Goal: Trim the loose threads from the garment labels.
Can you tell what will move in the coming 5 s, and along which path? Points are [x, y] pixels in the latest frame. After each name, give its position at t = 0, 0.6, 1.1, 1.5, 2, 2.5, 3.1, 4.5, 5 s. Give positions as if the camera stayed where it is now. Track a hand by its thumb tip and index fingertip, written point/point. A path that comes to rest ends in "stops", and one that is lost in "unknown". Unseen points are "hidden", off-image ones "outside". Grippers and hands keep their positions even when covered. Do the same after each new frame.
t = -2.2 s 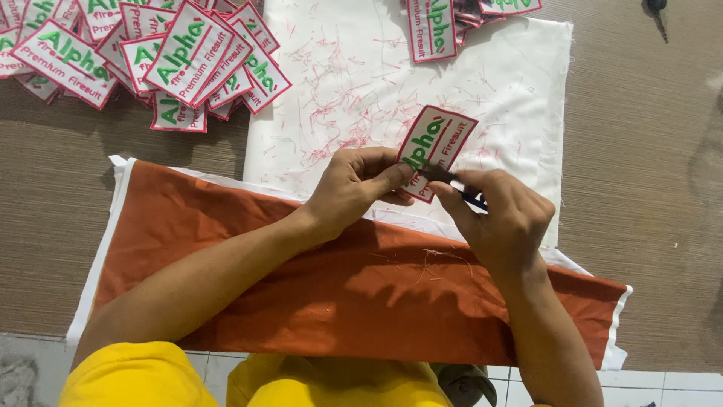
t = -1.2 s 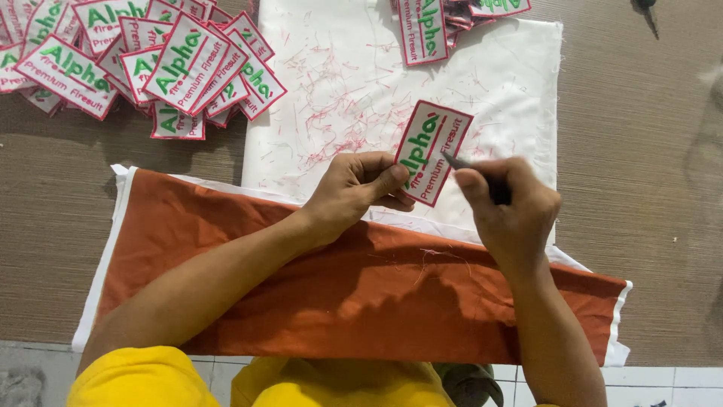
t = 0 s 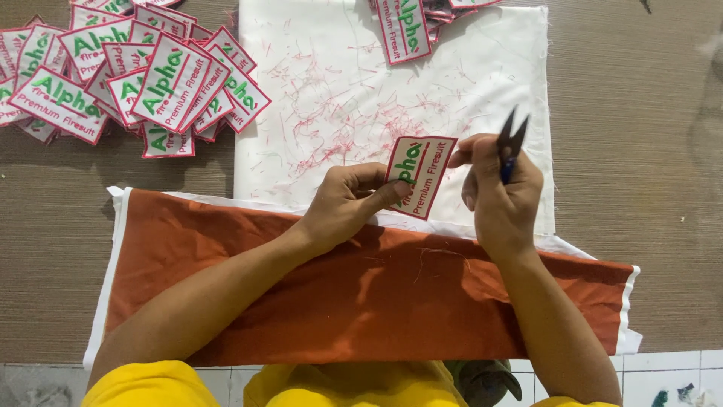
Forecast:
white Alpha label with red border: [418, 176] [418, 202] [413, 201] [407, 192] [392, 138] [209, 19] [172, 49] stops
white Alpha label with red border: [403, 27] [403, 27] [403, 27] [403, 27] [403, 27] [403, 27] [403, 27] [403, 27] [382, 28]
black thread snips: [508, 153] [471, 199] [479, 199] [454, 187] [481, 154] [460, 192] [476, 228] [454, 52] [444, 37]
orange cloth with white edges: [359, 288] [359, 288] [359, 288] [359, 288] [359, 288] [359, 288] [371, 302] [370, 252] [370, 252]
left hand: [409, 185]/[414, 184] [401, 199]/[402, 200] [401, 207]/[401, 212] [402, 208]/[400, 215] [379, 157]/[380, 152] [178, 55]/[153, 12] [226, 229]/[220, 217] [349, 38]/[349, 18] [360, 35]/[351, 25]
right hand: [490, 138]/[463, 151] [441, 195]/[435, 198] [446, 206]/[436, 205] [414, 210]/[431, 192] [445, 161]/[453, 163] [424, 188]/[447, 197] [456, 256]/[479, 234] [424, 40]/[435, 37] [407, 40]/[413, 51]

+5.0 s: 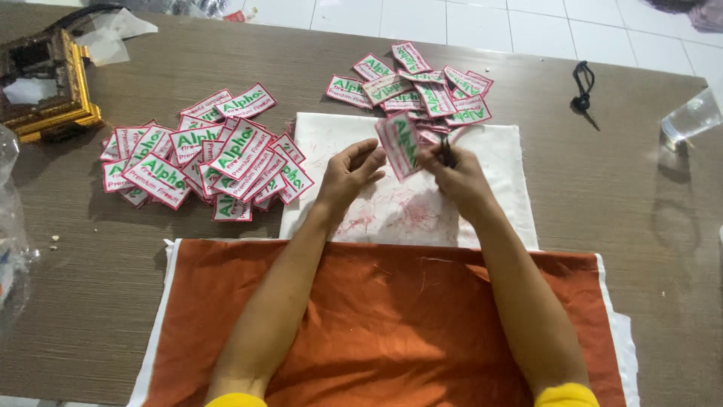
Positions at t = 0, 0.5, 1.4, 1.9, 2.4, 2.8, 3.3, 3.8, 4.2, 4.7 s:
white Alpha label with red border: [400, 145] [398, 167] [392, 174] [392, 180] [398, 189] [391, 186] [390, 190] [386, 193] [385, 185] [382, 185]
black thread snips: [446, 153] [425, 164] [424, 172] [427, 175] [465, 173] [428, 172] [427, 178] [416, 184] [445, 178] [425, 179]
left hand: [386, 150]/[378, 142] [389, 162]/[388, 145] [390, 165]/[392, 141] [390, 170]/[392, 144] [399, 180]/[403, 163] [394, 172]/[399, 159] [395, 179]/[403, 170] [400, 178]/[404, 155] [390, 169]/[390, 149] [390, 171]/[391, 151]
right hand: [418, 154]/[423, 161] [414, 169]/[420, 151] [409, 169]/[428, 165] [411, 165]/[426, 172] [449, 151]/[445, 161] [417, 171]/[432, 167] [413, 175]/[424, 173] [403, 180]/[408, 169] [430, 163]/[431, 168] [407, 180]/[424, 175]

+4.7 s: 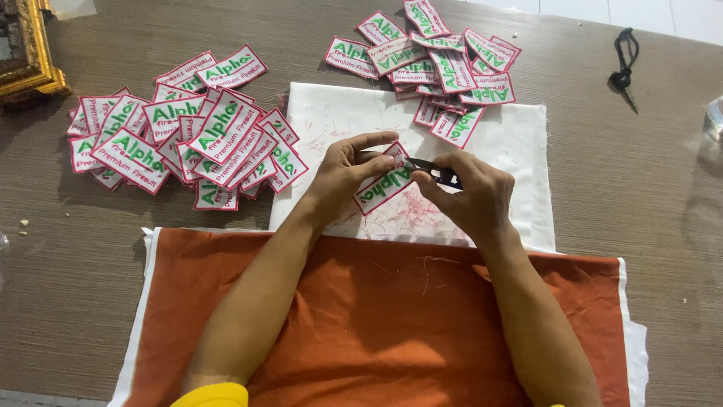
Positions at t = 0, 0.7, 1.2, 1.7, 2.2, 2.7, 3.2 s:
black thread snips: [436, 172] [432, 175] [440, 176] [435, 179] [444, 183] [444, 180] [473, 165]
left hand: [395, 161]/[398, 135] [393, 163]/[397, 137] [393, 162]/[398, 140] [397, 168]/[403, 146] [395, 169]/[405, 149] [397, 169]/[405, 148] [403, 166]/[412, 159]
right hand: [415, 172]/[435, 166] [411, 174]/[433, 171] [417, 175]/[440, 170] [416, 181]/[435, 174] [419, 185]/[438, 178] [422, 180]/[442, 174] [438, 151]/[441, 139]

